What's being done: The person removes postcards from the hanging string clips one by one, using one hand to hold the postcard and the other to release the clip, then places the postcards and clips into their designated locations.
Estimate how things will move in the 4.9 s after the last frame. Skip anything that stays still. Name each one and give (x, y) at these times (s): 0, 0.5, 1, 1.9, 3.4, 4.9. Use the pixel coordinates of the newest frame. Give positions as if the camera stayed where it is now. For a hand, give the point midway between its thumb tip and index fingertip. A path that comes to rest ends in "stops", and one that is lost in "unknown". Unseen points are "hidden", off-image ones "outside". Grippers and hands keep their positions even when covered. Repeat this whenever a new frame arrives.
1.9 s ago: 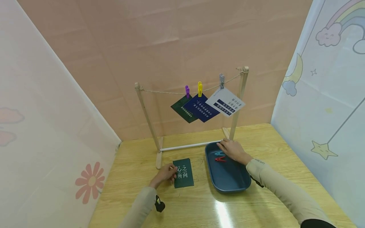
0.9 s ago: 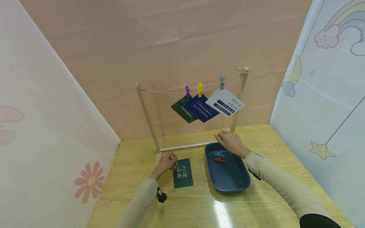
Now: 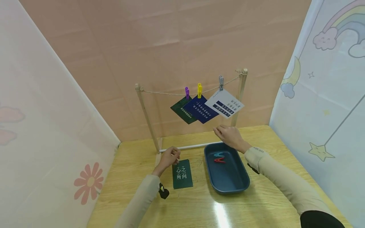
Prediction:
left hand: (182, 153) (183, 149) (182, 146) (184, 139) (189, 133) (189, 124)
right hand: (220, 132) (219, 130) (217, 127) (211, 116) (188, 93) (187, 89)

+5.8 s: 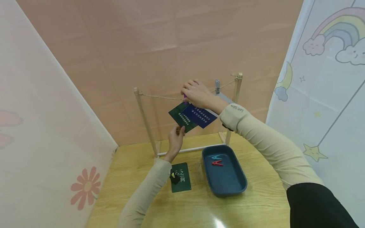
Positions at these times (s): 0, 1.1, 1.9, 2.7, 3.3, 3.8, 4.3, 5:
right hand: (185, 97) (185, 98) (187, 96) (187, 97) (188, 94) (189, 93) (189, 91) (186, 95)

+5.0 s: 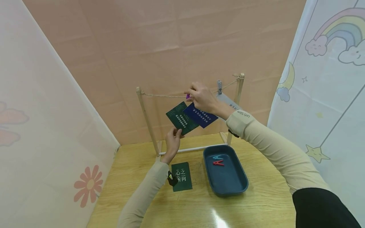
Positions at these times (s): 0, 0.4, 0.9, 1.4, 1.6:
purple clothespin: (188, 96) (188, 97) (188, 100) (187, 104) (186, 105)
right hand: (188, 94) (188, 96) (188, 100) (187, 102) (188, 104)

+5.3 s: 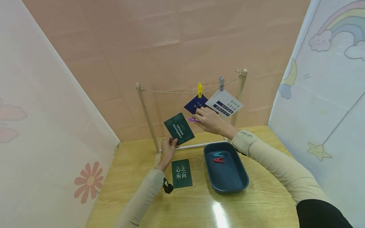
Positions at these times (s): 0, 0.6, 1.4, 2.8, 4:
dark green postcard with two lines of small text: (179, 129) (180, 131) (181, 134) (183, 139) (182, 145)
purple clothespin: (193, 120) (194, 122) (196, 125) (203, 134) (208, 140)
left hand: (179, 141) (179, 143) (180, 146) (180, 151) (179, 155)
right hand: (196, 121) (197, 123) (200, 127) (206, 136) (210, 142)

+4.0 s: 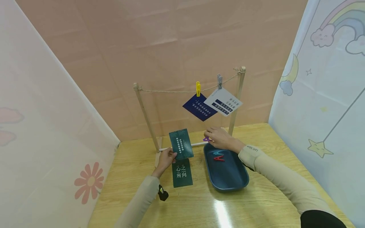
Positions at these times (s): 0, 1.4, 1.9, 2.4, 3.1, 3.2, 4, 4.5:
dark green postcard with two lines of small text: (181, 144) (182, 154) (181, 157) (182, 161) (182, 167) (182, 169) (182, 172) (182, 172)
purple clothespin: (207, 139) (212, 148) (213, 152) (215, 155) (217, 160) (218, 161) (218, 165) (218, 164)
left hand: (178, 155) (178, 165) (177, 169) (177, 171) (176, 178) (176, 179) (175, 182) (175, 183)
right hand: (209, 141) (216, 150) (218, 155) (219, 158) (222, 163) (223, 164) (222, 169) (222, 168)

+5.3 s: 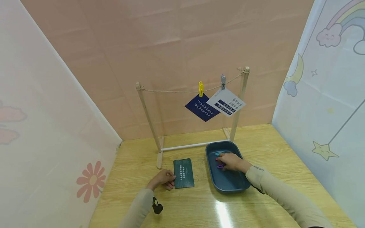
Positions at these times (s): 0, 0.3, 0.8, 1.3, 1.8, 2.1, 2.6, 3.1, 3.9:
left hand: (177, 181) (177, 181) (176, 180) (176, 168) (178, 157) (180, 154) (185, 148) (190, 142) (197, 137)
right hand: (225, 170) (224, 169) (222, 164) (221, 159) (220, 146) (220, 140) (217, 134) (216, 121) (213, 108)

